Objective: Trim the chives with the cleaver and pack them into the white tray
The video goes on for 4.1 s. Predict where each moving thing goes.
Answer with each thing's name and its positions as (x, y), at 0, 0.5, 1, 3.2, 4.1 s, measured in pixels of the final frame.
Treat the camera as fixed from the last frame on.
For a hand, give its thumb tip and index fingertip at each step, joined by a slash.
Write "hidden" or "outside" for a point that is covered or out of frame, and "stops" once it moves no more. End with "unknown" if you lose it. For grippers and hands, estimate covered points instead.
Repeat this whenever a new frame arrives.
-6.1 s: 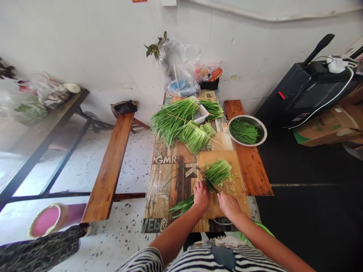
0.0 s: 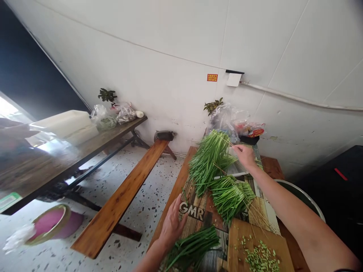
skewered bunch of chives: (210, 157) (185, 134) (215, 199) outside outside
skewered bunch of chives: (214, 150) (199, 139) (232, 207) (236, 214) (236, 214)
left hand: (184, 212)/(180, 194) (189, 243)/(112, 225) (201, 256)/(193, 225) outside outside

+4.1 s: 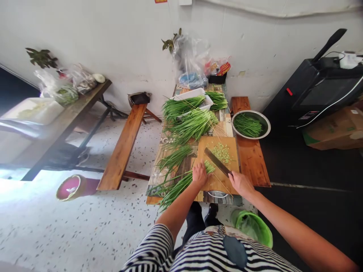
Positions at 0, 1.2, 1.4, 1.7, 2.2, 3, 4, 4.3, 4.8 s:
cleaver: (218, 162) (218, 150) (231, 148) (233, 150) (206, 162) (203, 164) (201, 162) (200, 158) (198, 151)
skewered bunch of chives: (192, 180) (195, 177) (207, 163) (207, 161) (209, 162) (210, 160) (213, 154) stops
left hand: (212, 172)/(203, 160) (214, 166)/(205, 157) (223, 153)/(214, 146) (221, 156)/(210, 143) (206, 173)/(197, 161) (194, 170)/(193, 164) (177, 151)/(178, 149) (180, 146)/(179, 139) (193, 112)/(187, 95)
right hand: (229, 175)/(230, 178) (228, 165)/(231, 168) (240, 165)/(242, 169) (241, 165)/(242, 171) (217, 174)/(219, 179) (213, 175)/(215, 180) (210, 174)/(212, 178) (208, 170)/(210, 174) (207, 159)/(207, 161)

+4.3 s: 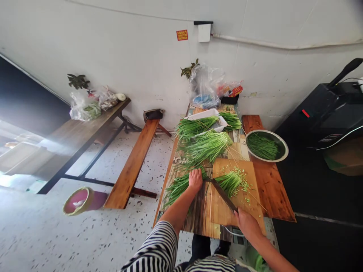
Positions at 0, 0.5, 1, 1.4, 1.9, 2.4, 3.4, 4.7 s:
cleaver: (224, 195) (222, 186) (232, 189) (235, 193) (265, 189) (279, 216) (275, 220) (232, 220)
skewered bunch of chives: (210, 147) (210, 147) (213, 138) (205, 144) (221, 210) (222, 208) (224, 213) (233, 204)
left hand: (202, 178)/(200, 170) (217, 144)/(212, 127) (223, 133)/(219, 123) (231, 155)/(223, 130) (255, 228)/(251, 206) (261, 218)/(253, 198) (257, 237)/(250, 208) (221, 222)/(219, 209)
right hand: (236, 212)/(237, 216) (235, 200)/(233, 200) (246, 198)/(244, 201) (249, 206)/(248, 206) (281, 211)/(279, 214) (296, 239)/(296, 244) (290, 246)/(290, 251) (245, 244)/(246, 249)

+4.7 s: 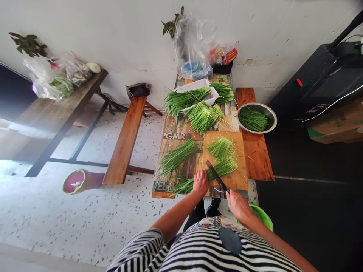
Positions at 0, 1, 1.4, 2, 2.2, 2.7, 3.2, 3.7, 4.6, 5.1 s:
cleaver: (217, 176) (215, 170) (211, 155) (267, 145) (281, 147) (293, 151) (299, 151) (270, 162) (227, 140) (215, 133)
skewered bunch of chives: (220, 147) (220, 147) (220, 147) (220, 147) (220, 147) (220, 147) (227, 144) (227, 141) (214, 104) (199, 91)
skewered bunch of chives: (221, 168) (227, 164) (227, 164) (229, 162) (232, 161) (237, 158) (232, 146) (228, 142) (212, 107) (198, 96)
left hand: (208, 180)/(206, 170) (195, 169)/(195, 168) (187, 135)/(184, 129) (233, 156)/(229, 144) (243, 159)/(237, 146) (252, 159)/(246, 149) (245, 135)/(236, 129) (244, 135)/(234, 124) (218, 98)/(209, 82) (185, 108)/(181, 97)
right hand: (227, 192)/(228, 196) (224, 185)/(226, 190) (219, 170)/(219, 176) (268, 160)/(269, 164) (284, 164)/(284, 167) (300, 167)/(298, 171) (305, 165)/(303, 171) (286, 180)/(283, 179) (235, 150)/(238, 145) (219, 143)/(222, 139)

